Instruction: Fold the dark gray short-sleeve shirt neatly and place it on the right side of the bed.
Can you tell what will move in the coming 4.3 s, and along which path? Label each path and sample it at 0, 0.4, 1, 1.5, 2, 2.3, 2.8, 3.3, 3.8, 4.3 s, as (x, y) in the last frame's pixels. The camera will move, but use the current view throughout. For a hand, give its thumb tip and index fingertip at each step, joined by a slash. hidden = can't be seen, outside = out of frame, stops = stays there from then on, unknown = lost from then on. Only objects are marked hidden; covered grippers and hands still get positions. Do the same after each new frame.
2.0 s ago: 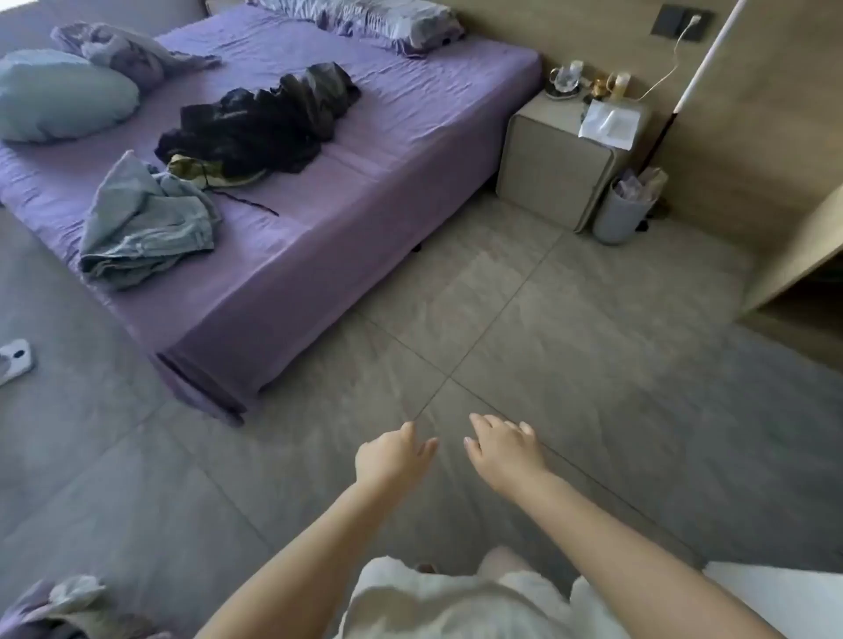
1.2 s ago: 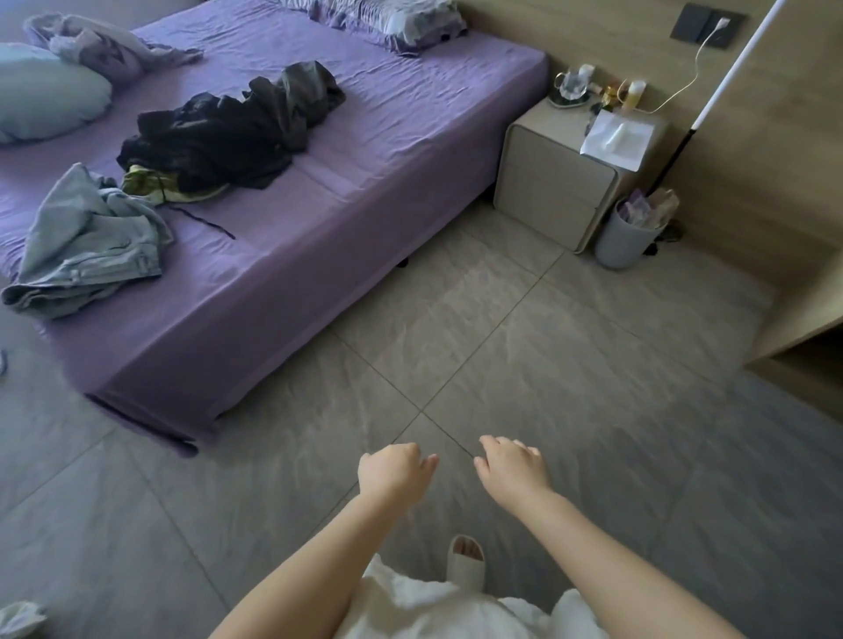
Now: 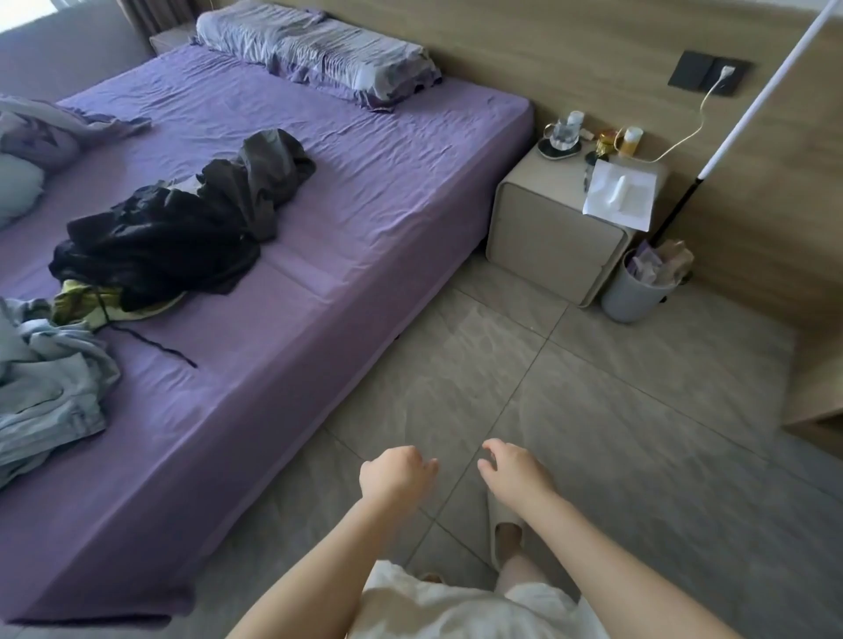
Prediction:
left hand: (425, 457)/(413, 479) (454, 378)/(444, 397) (459, 304)/(447, 321) (426, 245)/(416, 261) (429, 205)/(423, 219) (437, 174)/(433, 191) (406, 166)/(404, 180) (359, 158)/(358, 174) (331, 140)/(332, 157) (261, 149)/(261, 165)
right hand: (481, 454)/(483, 440) (506, 361)/(501, 357) (491, 290)/(489, 291) (460, 230)/(460, 228) (464, 184)/(462, 185) (466, 161)/(463, 163) (425, 155)/(423, 157) (381, 143)/(381, 148) (345, 134)/(348, 139) (276, 132)/(280, 136)

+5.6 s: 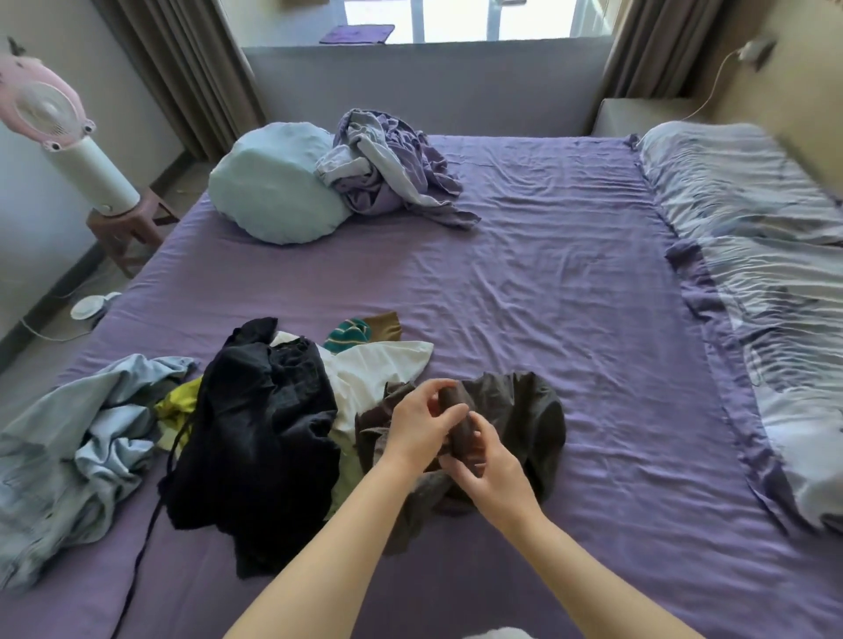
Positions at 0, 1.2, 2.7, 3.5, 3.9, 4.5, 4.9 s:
dark gray short-sleeve shirt: (481, 435) (602, 499) (548, 527) outside outside outside (547, 587)
left hand: (465, 404)/(461, 381) (617, 411)/(598, 370) (466, 458)/(487, 473) outside outside (495, 546)/(492, 542) (483, 437)/(479, 440)
right hand: (439, 457)/(459, 408) (777, 450)/(777, 431) (713, 461)/(753, 503) unknown

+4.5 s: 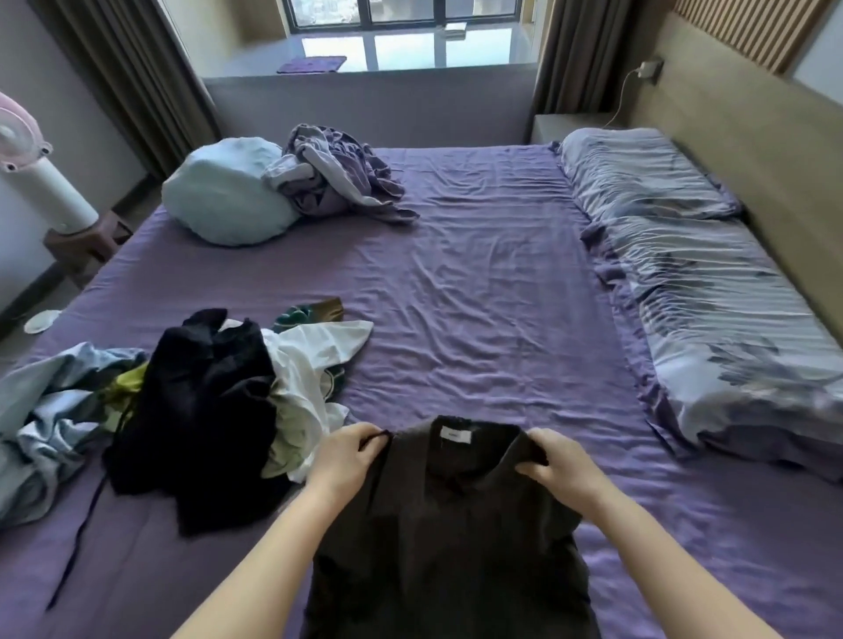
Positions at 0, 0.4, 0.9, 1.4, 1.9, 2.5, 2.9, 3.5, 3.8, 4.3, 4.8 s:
dark gray short-sleeve shirt: (454, 553) (462, 487) (470, 455) (476, 447) (483, 455) (483, 444) (478, 454) (464, 471) (467, 476) (466, 487) (469, 486)
left hand: (386, 436)/(386, 437) (397, 378)/(396, 384) (444, 400)/(460, 387) (475, 392)/(487, 375) (514, 418)/(515, 380) (501, 361)/(499, 345) (514, 416)/(512, 385) (504, 541)/(516, 503) (477, 547)/(500, 496) outside/(532, 634) (541, 564)/(546, 559)
right hand: (518, 468)/(516, 451) (498, 386)/(513, 380) (509, 380)/(514, 372) (534, 391)/(548, 390) (547, 390)/(558, 398) (554, 391)/(558, 385) (531, 413)/(538, 393) (540, 563)/(566, 524) (589, 586)/(598, 575) (599, 600)/(593, 600) (564, 587)/(581, 568)

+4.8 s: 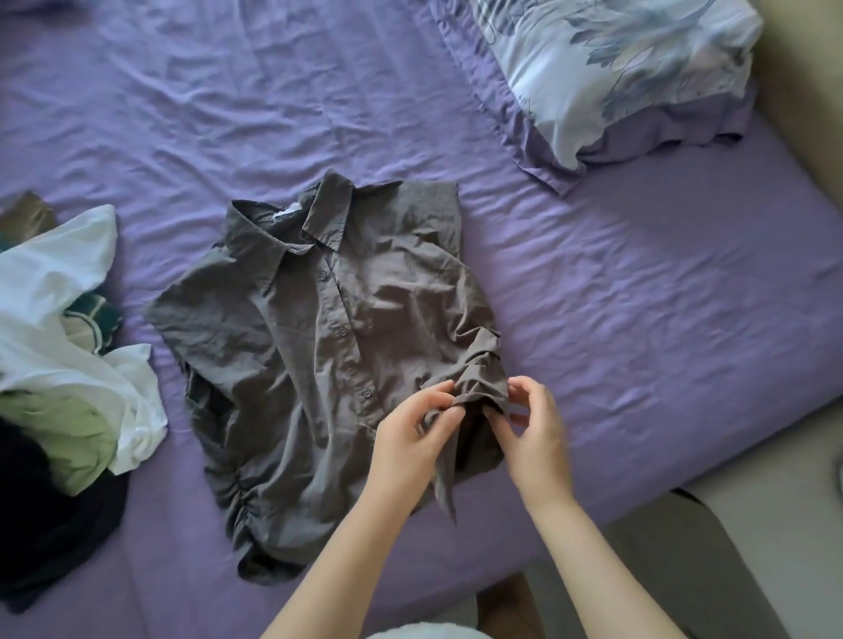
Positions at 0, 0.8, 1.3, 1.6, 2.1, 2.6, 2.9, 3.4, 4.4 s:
dark gray short-sleeve shirt: (336, 369) (357, 365) (361, 354) (361, 359) (354, 359) (335, 373) (331, 380) (318, 373) (310, 324)
left hand: (456, 411)/(458, 407) (483, 465)/(481, 435) (474, 483)/(467, 471) (387, 491)/(386, 482) (275, 530)/(249, 497) (236, 538)/(238, 529) (206, 548)/(206, 535) (211, 490)/(221, 479) (130, 302)/(122, 285)
right hand: (490, 411)/(503, 382) (576, 437)/(565, 428) (490, 470)/(477, 406) (484, 529)/(450, 472) (370, 530)/(361, 515) (275, 493)/(253, 465) (255, 538)/(236, 498) (195, 417)/(195, 383) (214, 321)/(218, 291)

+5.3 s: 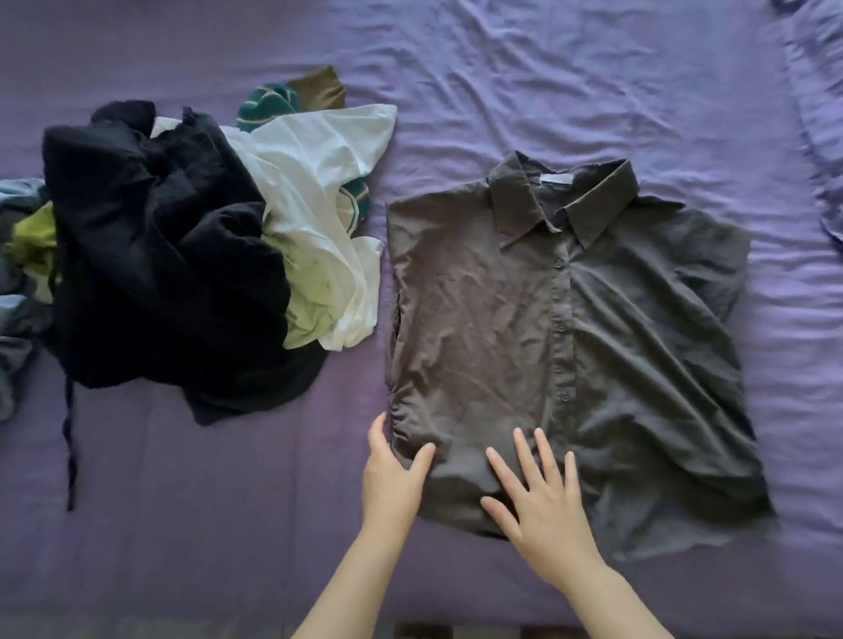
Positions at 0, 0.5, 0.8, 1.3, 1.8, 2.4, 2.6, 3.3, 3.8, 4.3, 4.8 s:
dark gray short-sleeve shirt: (566, 362) (571, 378) (577, 383) (609, 361) (589, 316) (565, 321) (574, 317) (572, 273) (565, 274) (571, 267) (573, 265)
left hand: (433, 442)/(387, 410) (436, 501)/(416, 485) (514, 528)/(522, 519) (530, 389)/(540, 389) (500, 351)/(523, 316) (484, 307)/(459, 296) (483, 283)/(461, 287) (548, 255)/(544, 237) (579, 238)/(557, 194) (579, 365)/(559, 299) (467, 323)/(525, 292)
right hand: (488, 486)/(498, 466) (587, 627)/(570, 530) (602, 575)/(573, 507) (657, 461)/(634, 389) (631, 417)/(624, 365) (633, 338)/(656, 340) (646, 333)/(672, 345) (620, 210)/(630, 182) (639, 253)/(638, 239) (648, 371)/(648, 323) (729, 348)/(686, 323)

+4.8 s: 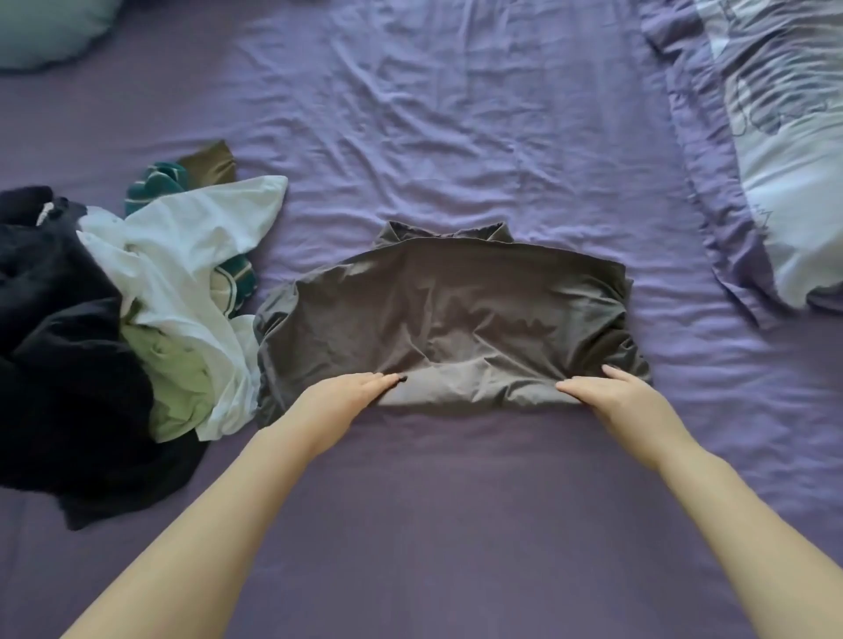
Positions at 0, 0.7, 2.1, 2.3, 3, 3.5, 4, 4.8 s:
dark gray short-sleeve shirt: (448, 329) (448, 339) (322, 350) (326, 336) (638, 230) (656, 248) (638, 253) (708, 283)
left hand: (338, 399)/(400, 360) (517, 415)/(494, 350) (291, 339)/(270, 345) (294, 335)/(297, 343) (563, 221)/(536, 225) (628, 318)/(601, 243) (589, 313)/(588, 250) (433, 493)/(412, 484)
right hand: (613, 409)/(569, 385) (597, 380)/(624, 357) (395, 333)/(411, 339) (401, 318)/(405, 325) (689, 219)/(698, 219) (645, 281)/(664, 249) (622, 284)/(646, 254) (521, 454)/(526, 430)

